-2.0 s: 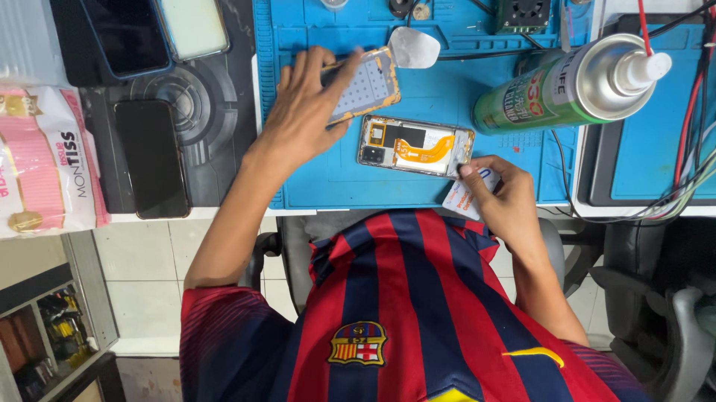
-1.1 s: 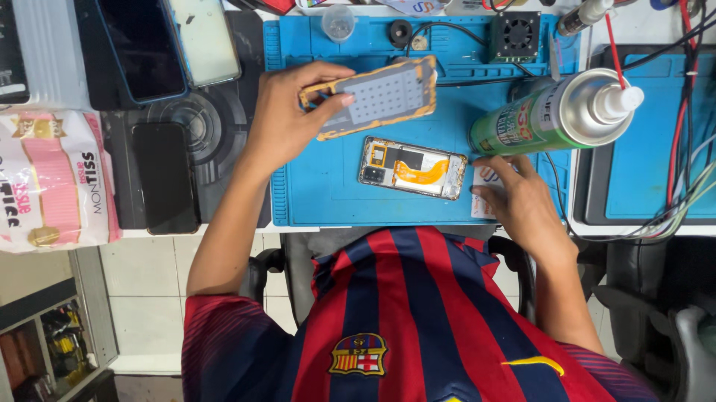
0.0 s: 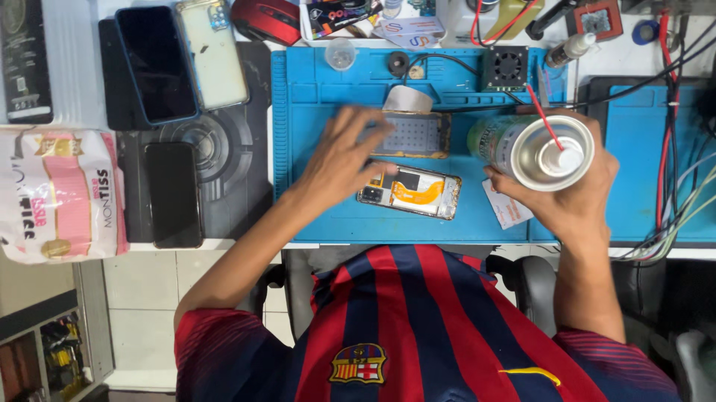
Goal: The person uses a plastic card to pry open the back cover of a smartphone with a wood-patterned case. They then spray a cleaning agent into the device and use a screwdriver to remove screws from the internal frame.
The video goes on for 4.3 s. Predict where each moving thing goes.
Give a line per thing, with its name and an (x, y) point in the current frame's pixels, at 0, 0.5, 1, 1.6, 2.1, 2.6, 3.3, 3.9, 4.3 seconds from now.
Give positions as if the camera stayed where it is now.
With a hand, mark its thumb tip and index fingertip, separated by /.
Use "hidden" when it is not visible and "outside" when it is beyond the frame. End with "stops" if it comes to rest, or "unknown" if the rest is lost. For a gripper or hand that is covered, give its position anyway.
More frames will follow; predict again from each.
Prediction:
opened smartphone with orange flex cable: (409, 190) (405, 187) (400, 192) (410, 195) (405, 202) (433, 201) (437, 155) (439, 174) (513, 224)
green spray can: (535, 148) (334, 40) (184, 11) (177, 104) (194, 115) stops
left hand: (393, 173)/(392, 130) (383, 214)/(386, 151) (382, 220)/(380, 157) (392, 212)/(387, 167) (396, 218)/(399, 162) (420, 230)/(409, 151) (397, 115)/(459, 101) (411, 135)/(466, 138) (510, 194)/(540, 211)
right hand: (485, 173)/(543, 118) (323, 106)/(330, 12) (205, 49)/outside (210, 153)/(191, 57) (379, 197)/(382, 144) (478, 217)/(519, 159) outside unknown

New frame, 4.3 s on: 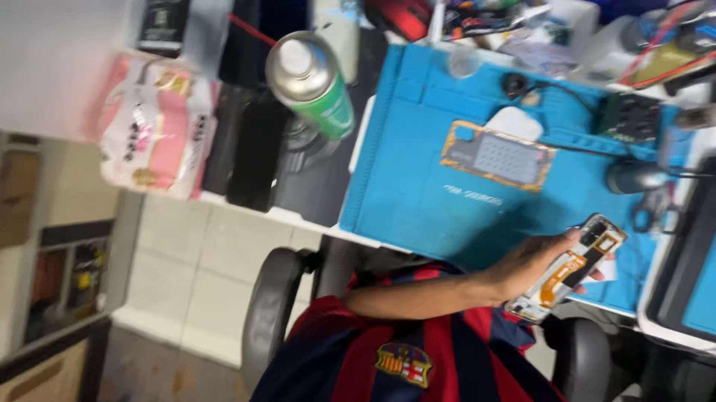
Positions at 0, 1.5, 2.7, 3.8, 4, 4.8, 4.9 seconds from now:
opened smartphone with orange flex cable: (566, 269) (510, 99) (498, 88) (514, 102) (506, 99) (513, 105) (515, 104)
blue electric screwdriver tool: hidden (554, 241) (539, 242) (553, 217) (543, 225) (548, 222) (550, 217)
left hand: (570, 238)/(597, 263) (489, 92)/(538, 69) (535, 146)/(495, 67) (547, 153)/(524, 87) (543, 146)/(517, 84) (545, 150)/(527, 94) (546, 151)/(529, 95)
right hand: outside (531, 252)/(554, 214) (522, 255)/(559, 206) (532, 230)/(578, 180) (523, 240)/(568, 188) (525, 233)/(573, 184) (526, 229)/(578, 180)

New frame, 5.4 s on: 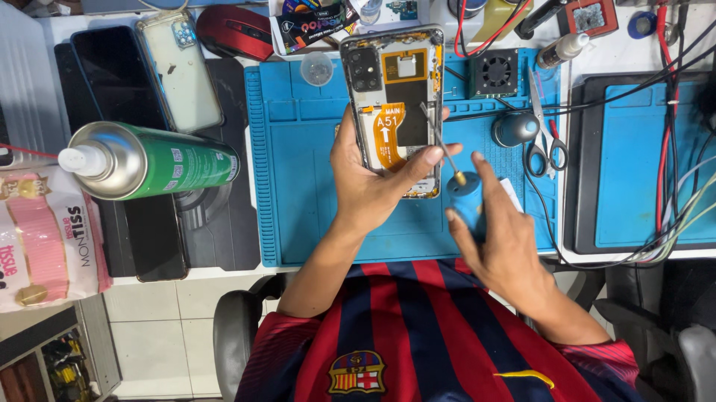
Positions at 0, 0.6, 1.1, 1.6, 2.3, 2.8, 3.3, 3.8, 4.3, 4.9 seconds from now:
opened smartphone with orange flex cable: (394, 113) (393, 123) (382, 130) (378, 134) (391, 153) (389, 152) (394, 161) (396, 156) (400, 165) (398, 164)
blue electric screwdriver tool: (465, 200) (466, 202) (462, 216) (461, 217) (464, 202) (468, 205) (470, 199) stops
left hand: (434, 148)/(405, 101) (434, 156)/(400, 97) (426, 143)/(402, 104) (425, 146)/(406, 112) (434, 159)/(427, 136) (428, 151)/(426, 131) (430, 151)/(430, 138) (432, 146)/(405, 113) (436, 154)/(406, 121) (439, 151)/(405, 119)
right hand: (449, 214)/(481, 157) (448, 218)/(483, 162) (446, 230)/(478, 176) (446, 229)/(477, 178) (449, 216)/(479, 162) (452, 216)/(480, 162) (456, 212)/(486, 156) (455, 208)/(485, 155) (458, 205)/(488, 153) (460, 205)/(488, 152)

